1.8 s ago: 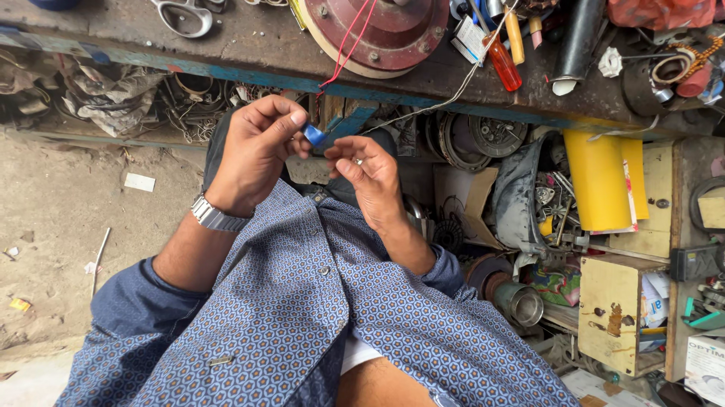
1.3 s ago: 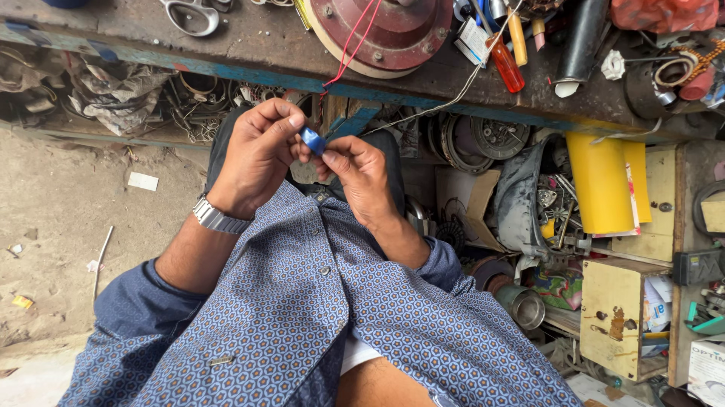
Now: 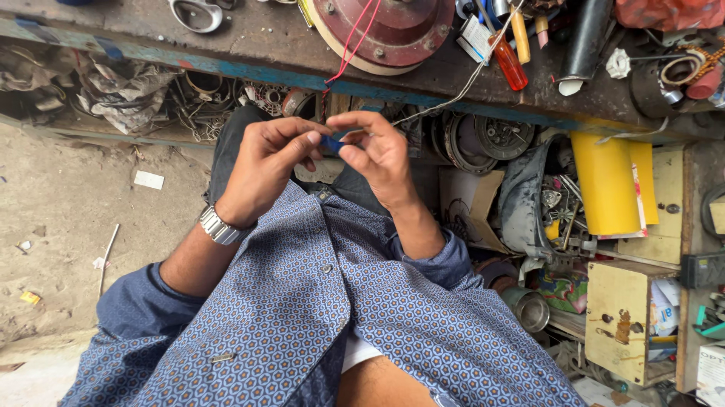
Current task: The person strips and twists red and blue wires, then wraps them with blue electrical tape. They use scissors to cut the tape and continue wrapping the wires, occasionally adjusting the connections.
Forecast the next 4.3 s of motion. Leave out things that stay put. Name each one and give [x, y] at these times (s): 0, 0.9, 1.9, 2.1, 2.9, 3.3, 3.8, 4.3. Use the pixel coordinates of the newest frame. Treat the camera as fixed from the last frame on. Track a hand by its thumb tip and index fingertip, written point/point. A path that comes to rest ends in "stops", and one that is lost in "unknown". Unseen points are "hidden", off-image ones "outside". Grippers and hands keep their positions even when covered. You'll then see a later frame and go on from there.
strip of blue electrical tape: [332, 144] [325, 158] [328, 160] [327, 160] [323, 154] [325, 168] [327, 184] [317, 179]
left hand: [315, 135]/[328, 135] [316, 145]/[315, 147] [324, 170]/[328, 164] [324, 163]/[325, 163] [322, 170]/[317, 157] [325, 174]/[313, 173] [316, 194]/[313, 185] [315, 177]/[306, 172]
right hand: [350, 149]/[348, 121] [336, 159]/[343, 139] [341, 170]/[359, 168] [336, 176]/[351, 167] [328, 151]/[326, 144] [342, 156]/[334, 147] [385, 97]/[387, 93] [317, 168]/[317, 150]

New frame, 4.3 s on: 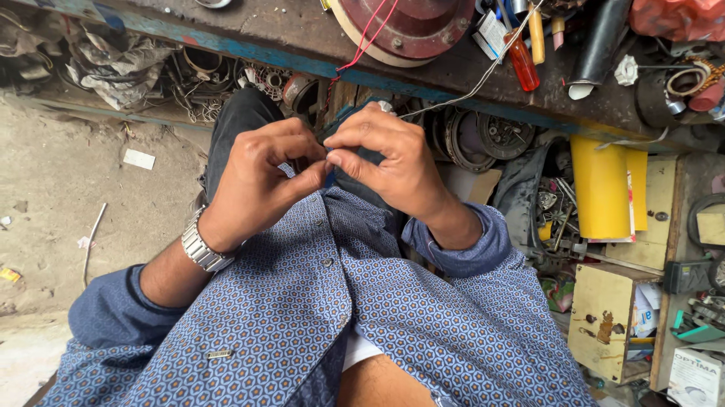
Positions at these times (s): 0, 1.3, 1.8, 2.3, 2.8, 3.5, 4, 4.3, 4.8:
strip of blue electrical tape: [330, 172] [328, 152] [327, 152] [327, 151] [325, 143] [331, 142] [330, 135] [332, 141] [339, 147]
left hand: [328, 169]/[318, 163] [326, 172]/[318, 164] [328, 185]/[320, 178] [323, 151]/[315, 151] [318, 144]/[321, 146] [320, 140]/[331, 147] [328, 143]/[333, 146] [334, 151]/[327, 148] [336, 157]/[325, 156]
right hand: [331, 160]/[333, 141] [339, 158]/[339, 146] [345, 165]/[350, 155] [341, 158]/[348, 144] [339, 153]/[361, 139] [347, 150]/[359, 139] [344, 140]/[348, 131] [345, 143]/[348, 138] [350, 148]/[358, 143]

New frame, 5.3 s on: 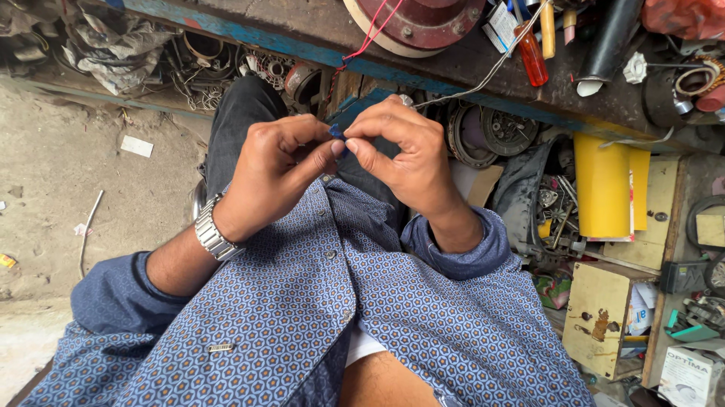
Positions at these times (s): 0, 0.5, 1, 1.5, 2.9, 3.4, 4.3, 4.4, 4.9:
strip of blue electrical tape: [338, 133] [349, 164] [332, 159] [251, 70] [223, 52] [236, 73] [200, 99] [216, 104] [228, 82]
large metal scissors: hidden outside outside outside [291, 101] [287, 110] [286, 35] [267, 23] [257, 22]
left hand: [341, 148]/[334, 151] [347, 167]/[337, 160] [328, 143]/[337, 141] [247, 84]/[253, 82] [222, 64]/[224, 69] [235, 83]/[233, 93] [185, 56]/[195, 47] [194, 55]/[200, 44] [195, 61]/[202, 62]
right hand: [351, 145]/[355, 136] [367, 133]/[367, 131] [341, 121]/[342, 113] [259, 24]/[256, 30] [340, 201]/[326, 134] [338, 200]/[326, 141] [282, 100]/[307, 59] [258, 99]/[286, 54] [252, 85]/[283, 72]

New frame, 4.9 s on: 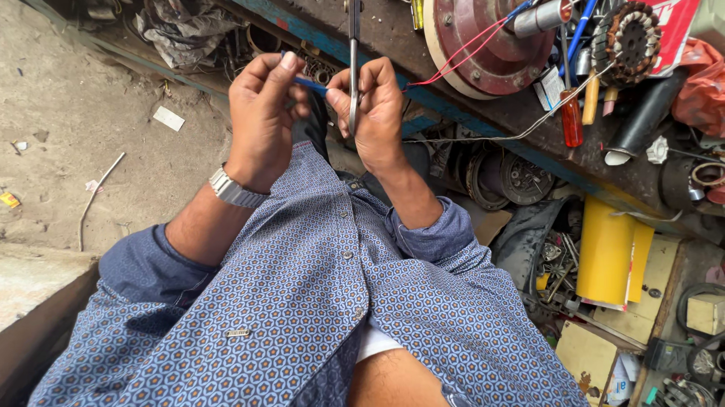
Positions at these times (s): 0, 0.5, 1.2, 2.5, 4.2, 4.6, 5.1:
strip of blue electrical tape: [310, 85] [319, 121] [315, 75] hidden hidden hidden [402, 145]
large metal scissors: [353, 40] [334, 61] [360, 129] [338, 134] hidden hidden hidden
left hand: [288, 60]/[291, 62] [307, 107]/[314, 97] [323, 80]/[315, 79] [312, 101]/[304, 107] [313, 129]/[310, 129] [359, 107]/[352, 99] [407, 118]/[428, 90]
right hand: [331, 93]/[361, 88] [331, 121]/[360, 107] [375, 224]/[369, 161] [363, 214]/[366, 171] outside outside [401, 157]/[429, 123]

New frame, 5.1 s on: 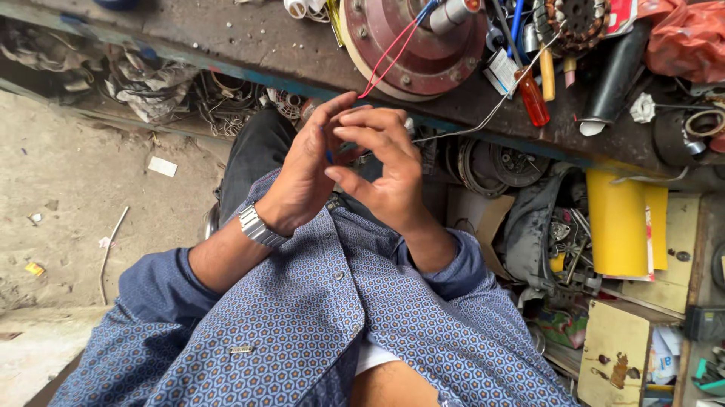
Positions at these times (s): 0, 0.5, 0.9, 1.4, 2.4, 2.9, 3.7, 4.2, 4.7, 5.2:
strip of blue electrical tape: [330, 156] [327, 165] [325, 171] [332, 167] [345, 159] [341, 170] [341, 158] [360, 156] [381, 164] [369, 172]
pair of red wires: [389, 59] [389, 59] [389, 59] [389, 59] [389, 59] [389, 59] [389, 59] [389, 59] [373, 68] [382, 74]
left hand: [313, 132]/[351, 96] [316, 147]/[313, 101] [320, 144]/[315, 102] [316, 139]/[319, 102] [337, 185]/[335, 154] [330, 154]/[332, 162] [336, 153]/[333, 153] [354, 159]/[353, 156] [353, 101]/[348, 104] [356, 102]/[351, 103]
right hand: [326, 168]/[341, 131] [318, 187]/[318, 161] [323, 179]/[326, 165] [328, 176]/[329, 160] [356, 179]/[350, 181] [349, 187]/[345, 186] [369, 183]/[353, 163] [366, 161]/[364, 158] [386, 169]/[383, 163] [373, 177]/[372, 171]

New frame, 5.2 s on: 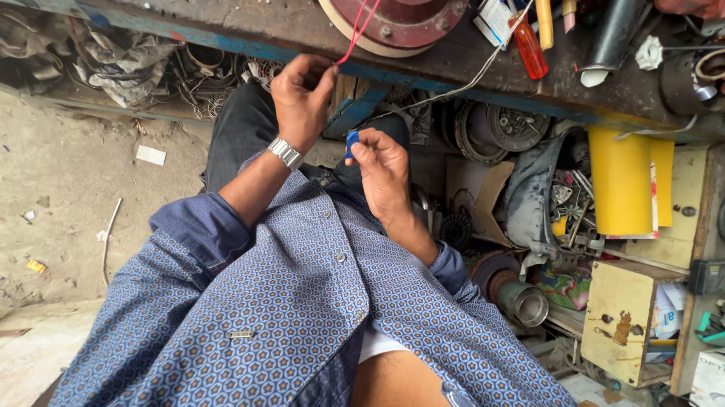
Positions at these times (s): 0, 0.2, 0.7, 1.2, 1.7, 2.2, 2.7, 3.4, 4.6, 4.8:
strip of blue electrical tape: [352, 142] [348, 144] [312, 107] [301, 99] [295, 102] [298, 108] [305, 119] [311, 127] [298, 116] [301, 118]
pair of red wires: [358, 29] [345, 34] [319, 47] [314, 44] [308, 48] [309, 50] [311, 55] [320, 58] [312, 62] [314, 60]
left hand: [333, 66]/[328, 67] [327, 81]/[318, 82] [292, 110]/[283, 91] [280, 100]/[283, 100] [281, 100]/[281, 92] [281, 101]/[285, 96] [289, 115]/[288, 97] [302, 104]/[297, 100] [280, 114]/[283, 97] [294, 117]/[290, 99]
right hand: [357, 147]/[356, 141] [353, 150]/[351, 145] [318, 106]/[313, 103] [303, 91]/[301, 89] [297, 98]/[292, 96] [299, 103]/[293, 99] [309, 112]/[302, 106] [312, 117]/[306, 109] [302, 112]/[300, 109] [306, 112]/[305, 109]

